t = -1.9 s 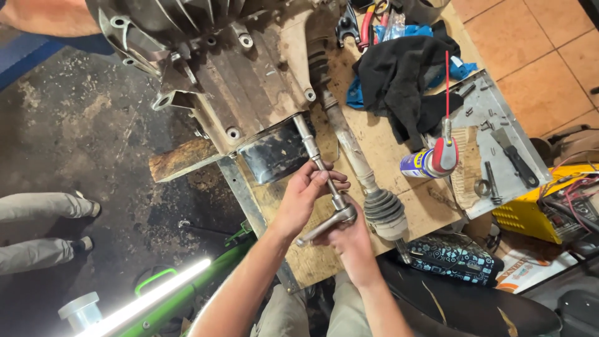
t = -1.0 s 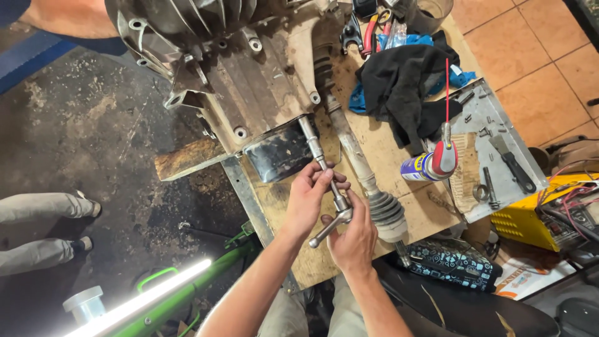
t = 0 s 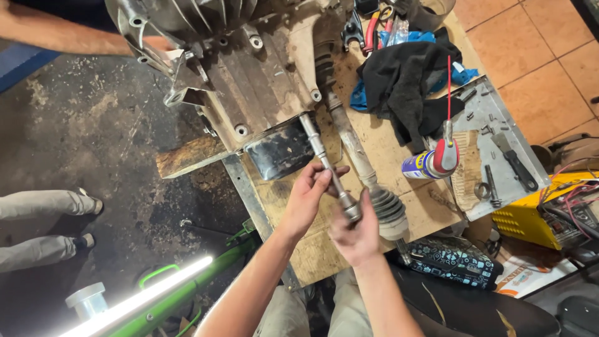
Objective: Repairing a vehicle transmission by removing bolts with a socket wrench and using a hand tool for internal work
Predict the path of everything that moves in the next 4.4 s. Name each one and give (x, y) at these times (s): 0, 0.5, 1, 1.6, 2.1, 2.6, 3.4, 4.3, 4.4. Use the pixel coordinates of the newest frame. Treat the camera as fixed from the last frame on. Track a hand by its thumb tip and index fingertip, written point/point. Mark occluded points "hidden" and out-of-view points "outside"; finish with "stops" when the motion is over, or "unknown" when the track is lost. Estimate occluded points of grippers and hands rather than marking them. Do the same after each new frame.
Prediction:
right hand: (367, 189)/(334, 194) (371, 177)/(360, 209) (334, 197)/(331, 185) (328, 213)/(333, 194) (362, 184)/(329, 191) (363, 181)/(327, 185) (324, 202)/(338, 173) (324, 202)/(338, 183) (321, 201)/(334, 183)

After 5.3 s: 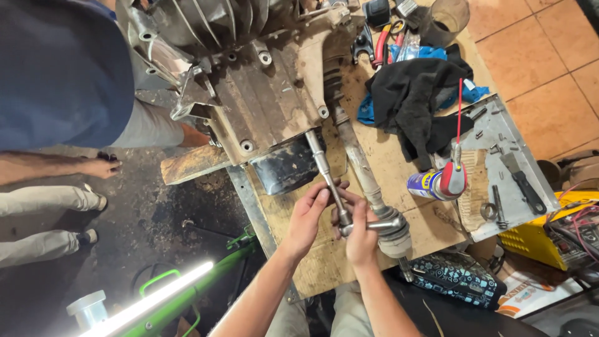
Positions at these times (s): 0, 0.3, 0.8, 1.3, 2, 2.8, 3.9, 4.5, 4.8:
chrome socket wrench with extension: (332, 187) (333, 184) (332, 185) (331, 182) (330, 182) (333, 172) (335, 167) (334, 174) (333, 177)
left hand: (325, 190)/(339, 178) (331, 186)/(344, 175) (327, 184)/(342, 173) (333, 181)/(342, 167) (333, 181)/(341, 167) (335, 186)/(341, 178) (342, 176)/(340, 175) (336, 181)/(339, 181) (336, 188)/(339, 179)
right hand: (364, 200)/(337, 191) (367, 189)/(353, 212) (361, 199)/(338, 192) (357, 189)/(342, 208) (346, 192)/(337, 203) (330, 197)/(342, 179) (346, 198)/(354, 179) (339, 204)/(346, 186) (353, 190)/(341, 184)

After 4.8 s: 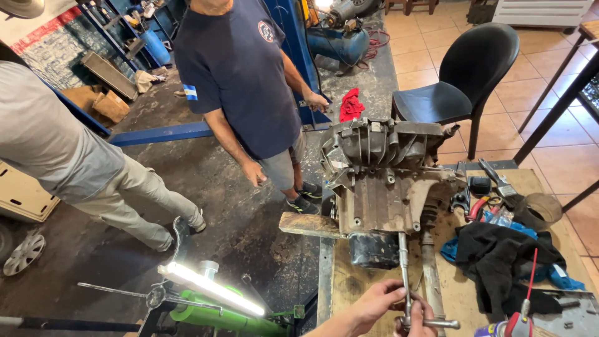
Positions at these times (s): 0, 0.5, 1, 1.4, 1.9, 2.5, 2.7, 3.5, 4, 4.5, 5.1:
left hand: (405, 291)/(410, 287) (414, 283)/(423, 299) (394, 316)/(390, 303) (401, 323)/(390, 304) (369, 302)/(381, 312) (401, 334)/(393, 315) (404, 333)/(401, 321) (398, 300)/(394, 291) (416, 288)/(417, 295) (412, 281)/(414, 291) (411, 281)/(413, 289)
right hand: (419, 302)/(409, 293) (402, 316)/(421, 294) (399, 300)/(402, 282) (402, 289)/(404, 284) (396, 285)/(392, 286) (396, 283)/(395, 285) (406, 288)/(399, 283) (385, 321)/(406, 312) (387, 305)/(398, 305) (386, 325)/(413, 319) (399, 335)/outside

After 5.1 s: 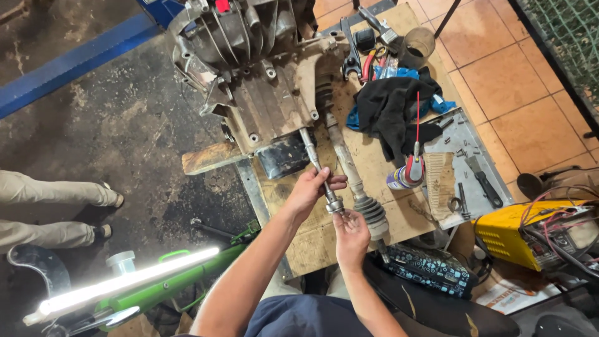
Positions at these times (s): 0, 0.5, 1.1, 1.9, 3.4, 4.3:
chrome socket wrench with extension: (320, 172) (321, 173) (319, 172) (322, 173) (322, 166) (296, 234)
left hand: (329, 167)/(333, 173) (327, 167)/(332, 172) (328, 166)/(332, 172) (327, 164)/(330, 170) (339, 165)/(336, 171) (272, 284)/(285, 280)
right hand: (334, 214)/(341, 211) (334, 215)/(345, 214) (324, 209)/(330, 200) (322, 188)/(323, 198) (338, 182)/(331, 186) (300, 264)/(307, 252)

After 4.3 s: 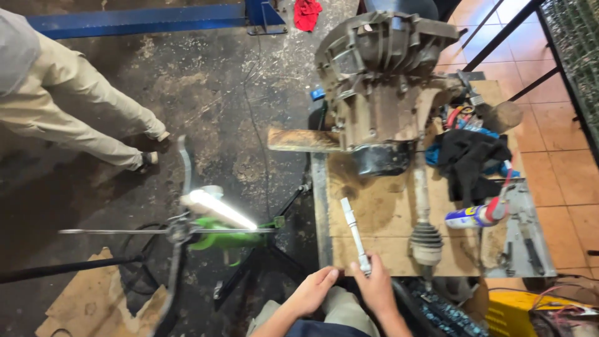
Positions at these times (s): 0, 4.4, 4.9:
chrome socket wrench with extension: (357, 238) hidden (388, 220)
black plastic chair: (402, 7) (402, 7) outside
blue grease tube: (317, 95) (316, 72) (322, 90)
right hand: (354, 265)/(362, 257) (307, 86)/(307, 98) (310, 100)/(316, 112)

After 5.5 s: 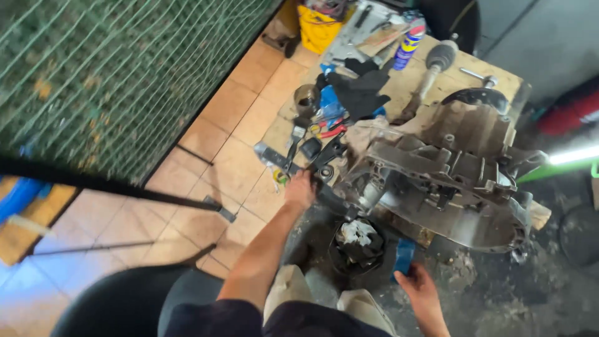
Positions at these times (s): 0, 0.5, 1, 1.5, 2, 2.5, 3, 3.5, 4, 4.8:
blue grease tube: (403, 258) (356, 257) (350, 241) (359, 254) (386, 280) (399, 310) (387, 305) (386, 293) (387, 284) (394, 284)
black metal clutch fork: (328, 154) (330, 150) (317, 137) (293, 190) (353, 300) (348, 312) (351, 325) (354, 317) (362, 322) (364, 323)
left hand: (316, 182)/(310, 173) (324, 176)/(312, 160) (313, 152)/(299, 151) (272, 206)/(291, 226) (336, 295)/(350, 289) (347, 305)/(346, 288) (356, 316)/(357, 289) (359, 321)/(359, 289) (368, 326)/(369, 298) (372, 328)/(373, 297)
right hand: (397, 273)/(400, 267) (349, 260)/(353, 252) (341, 245)/(346, 236) (351, 255)/(353, 240) (358, 286)/(374, 274) (391, 318)/(383, 302) (386, 312)/(382, 302) (383, 300)/(389, 290) (386, 291)/(398, 293) (391, 290)/(406, 299)

